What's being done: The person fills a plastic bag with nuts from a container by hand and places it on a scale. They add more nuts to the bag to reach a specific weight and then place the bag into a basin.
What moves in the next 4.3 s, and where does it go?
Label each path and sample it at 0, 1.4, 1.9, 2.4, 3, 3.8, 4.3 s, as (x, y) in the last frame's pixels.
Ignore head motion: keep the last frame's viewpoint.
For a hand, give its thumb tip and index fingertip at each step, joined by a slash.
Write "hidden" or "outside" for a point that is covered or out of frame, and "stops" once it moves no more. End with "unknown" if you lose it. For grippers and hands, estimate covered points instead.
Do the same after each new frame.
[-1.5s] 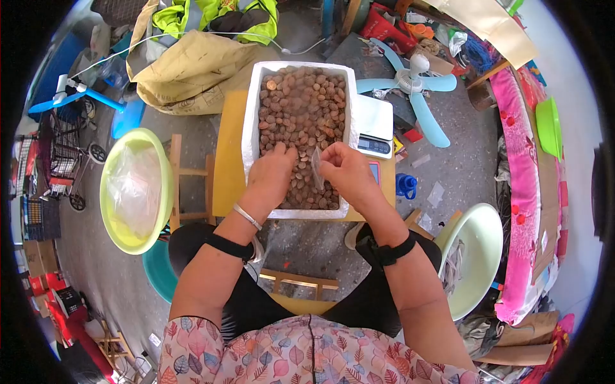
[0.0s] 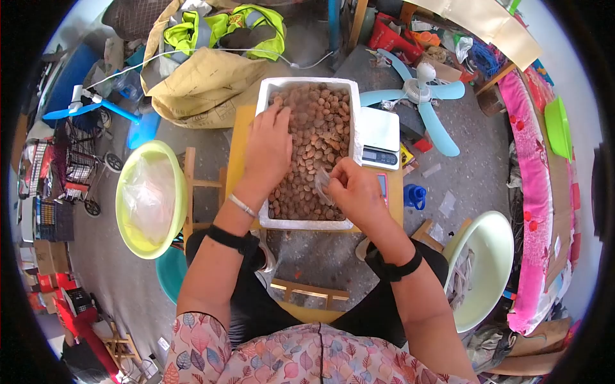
left hand: (290, 136)/(290, 107) (312, 167)/(329, 149) (290, 165)/(297, 154) (300, 156)/(302, 148) (322, 182)/(326, 171) (290, 182)/(298, 174) (301, 170)/(306, 168)

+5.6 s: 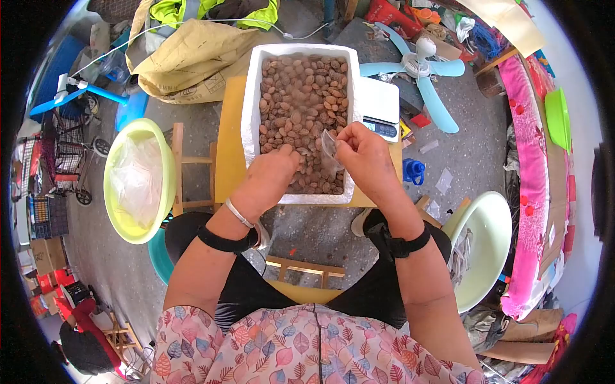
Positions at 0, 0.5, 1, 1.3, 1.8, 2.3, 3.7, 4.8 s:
left hand: (284, 168)/(291, 163) (286, 165)/(291, 157) (318, 148)/(317, 136) (318, 157)/(315, 147) (284, 128)/(289, 120) (301, 155)/(305, 148) (290, 133)/(293, 119) (324, 157)/(330, 146)

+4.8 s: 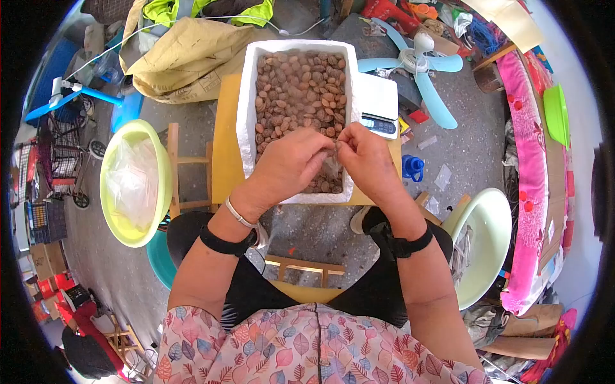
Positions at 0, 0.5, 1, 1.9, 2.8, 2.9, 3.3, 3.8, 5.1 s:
left hand: (323, 156)/(329, 145) (287, 120)/(289, 113) (296, 133)/(301, 123) (320, 153)/(324, 140) (286, 142)/(287, 130) (290, 137)/(288, 126) (318, 141)/(321, 136) (285, 127)/(287, 119) (326, 154)/(334, 139)

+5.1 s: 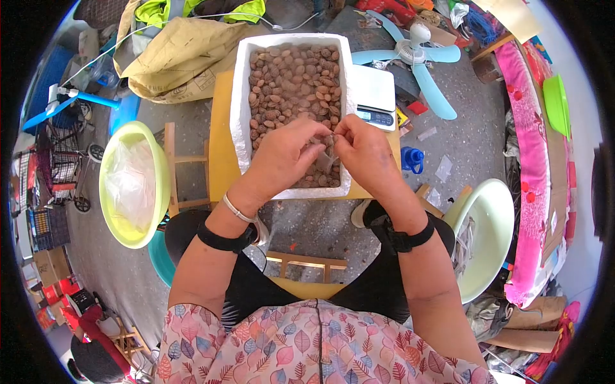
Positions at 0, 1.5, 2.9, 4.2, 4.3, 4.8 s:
left hand: (321, 147)/(328, 132) (306, 127)/(310, 114) (322, 152)/(327, 136) (310, 128)/(320, 120) (322, 133)/(329, 123) (282, 118)/(285, 109)

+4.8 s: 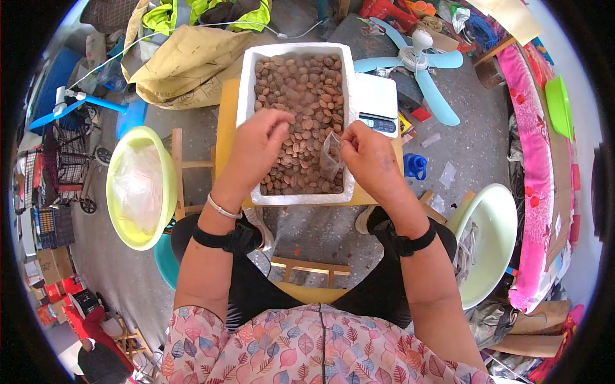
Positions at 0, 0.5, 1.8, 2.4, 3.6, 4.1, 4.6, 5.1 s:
small clear plastic bag: (331, 156) (329, 156) (329, 156) (329, 156) (334, 149) (325, 147) (314, 145) (399, 79)
left hand: (286, 126)/(289, 117) (284, 139)/(286, 133) (294, 152)/(297, 144) (301, 133)/(304, 136) (277, 157)/(283, 150) (299, 132)/(312, 133) (287, 126)/(318, 131) (277, 119)/(311, 124)
right hand: (346, 142)/(348, 141) (343, 142)/(345, 142) (343, 142)/(347, 141) (343, 142)/(346, 141) (349, 134)/(347, 135) (342, 126)/(339, 126) (332, 126)/(333, 126) (416, 71)/(413, 74)

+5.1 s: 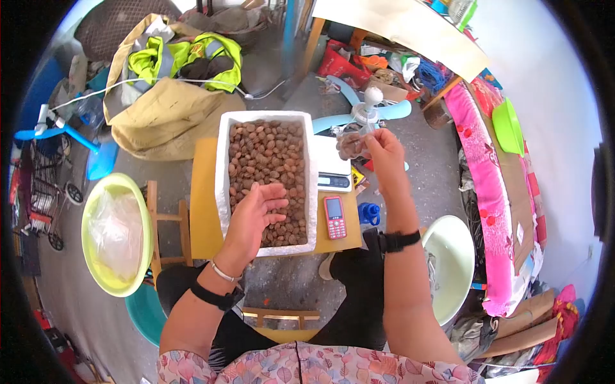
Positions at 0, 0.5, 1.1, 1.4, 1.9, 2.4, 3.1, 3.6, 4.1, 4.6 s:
small clear plastic bag: (352, 146) (329, 155) stops
brown nut: hidden hidden hidden hidden hidden hidden hidden hidden (370, 151) (338, 154)
left hand: (255, 184)/(281, 187) (261, 183)/(287, 190) (263, 181)/(288, 188) (265, 181)/(290, 189) (265, 180)/(290, 189) (256, 170)/(266, 174) (245, 170)/(253, 169) (252, 171)/(260, 171) (255, 171)/(262, 172) (262, 174)/(268, 176)
right hand: (366, 137)/(363, 139) (342, 147)/(341, 150) (370, 141)/(374, 146) (371, 143)/(374, 148) (368, 143)/(371, 147) (368, 143)/(370, 147) (279, 212)/(275, 204) (278, 208)/(273, 200) (368, 148)/(370, 146) (358, 157)/(359, 157)

